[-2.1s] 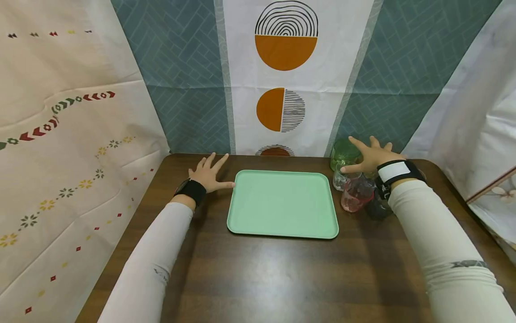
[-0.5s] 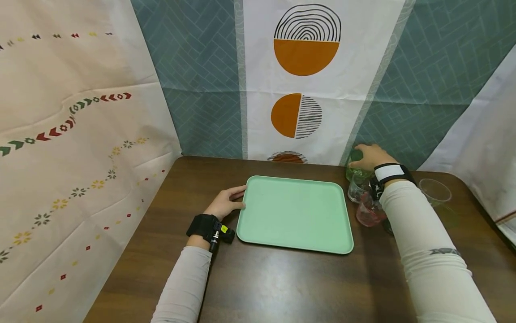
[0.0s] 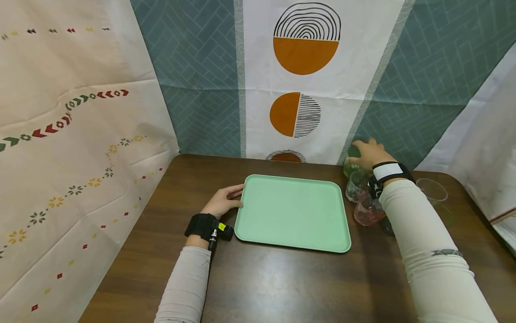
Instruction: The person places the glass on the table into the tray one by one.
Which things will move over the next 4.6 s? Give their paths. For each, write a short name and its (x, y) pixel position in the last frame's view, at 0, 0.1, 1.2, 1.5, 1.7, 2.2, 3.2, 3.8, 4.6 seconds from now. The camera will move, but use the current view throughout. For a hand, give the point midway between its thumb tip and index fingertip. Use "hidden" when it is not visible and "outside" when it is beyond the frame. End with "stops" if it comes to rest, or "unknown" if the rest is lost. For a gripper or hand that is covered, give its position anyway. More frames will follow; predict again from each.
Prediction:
green glass: (354, 163) (352, 161) (291, 159) (281, 159) (275, 162) (262, 170) (254, 178) stops
right hand: (347, 151) (345, 149) (281, 149) (271, 149) (265, 152) (250, 160) (242, 167) stops

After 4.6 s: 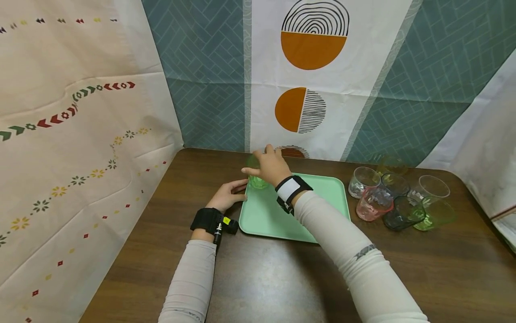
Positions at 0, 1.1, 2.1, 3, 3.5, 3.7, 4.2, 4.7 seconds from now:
right hand: (246, 162) (296, 151) (353, 155) (352, 173) stops

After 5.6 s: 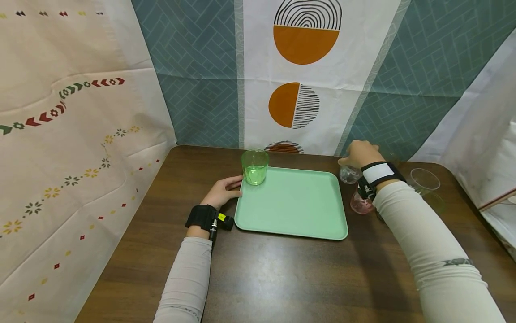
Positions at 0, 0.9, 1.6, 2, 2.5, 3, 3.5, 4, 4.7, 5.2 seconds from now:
small clear glass: (350, 171) (333, 166) (315, 168) (305, 168) (292, 172) (281, 181) (271, 188) (258, 192) (252, 192) (252, 193)
right hand: (343, 163) (324, 153) (305, 156) (294, 158) (281, 162) (269, 170) (257, 179) (245, 182) (237, 182) (237, 183)

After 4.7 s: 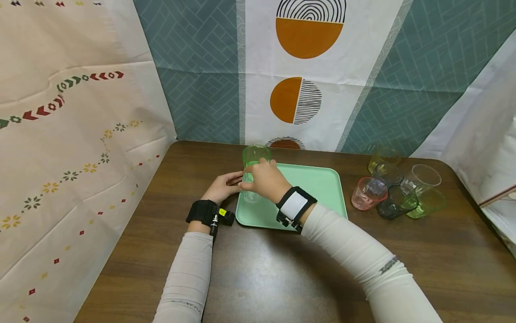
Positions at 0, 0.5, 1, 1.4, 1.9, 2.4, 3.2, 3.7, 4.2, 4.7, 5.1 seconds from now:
right hand: (238, 179) (239, 179) (238, 179) (239, 178) (241, 176) (252, 175) (284, 175) (310, 173) (333, 173) (356, 177) (363, 178)

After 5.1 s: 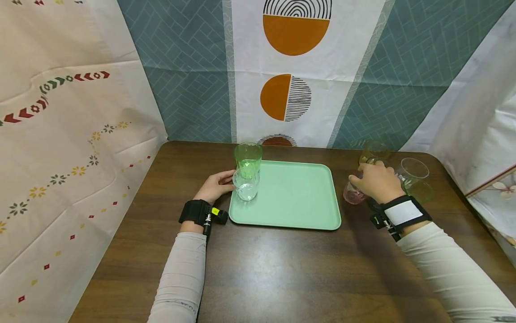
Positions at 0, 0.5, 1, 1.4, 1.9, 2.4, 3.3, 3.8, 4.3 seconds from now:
pink glass: (355, 191) (355, 191) (354, 189) (354, 190) (352, 188) (349, 189) (345, 186) (334, 185) (320, 184)
right hand: (353, 173) (348, 176) (348, 177) (347, 177) (344, 179) (344, 179) (339, 175) (328, 173) (314, 172)

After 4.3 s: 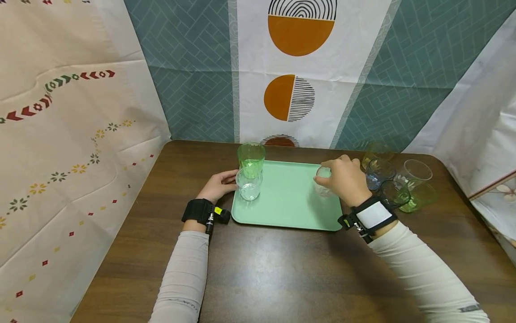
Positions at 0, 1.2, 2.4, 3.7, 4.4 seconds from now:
pink glass: (325, 183) (297, 191) (272, 199) (251, 206) (246, 205)
right hand: (317, 173) (286, 183) (261, 192) (238, 200) (233, 201)

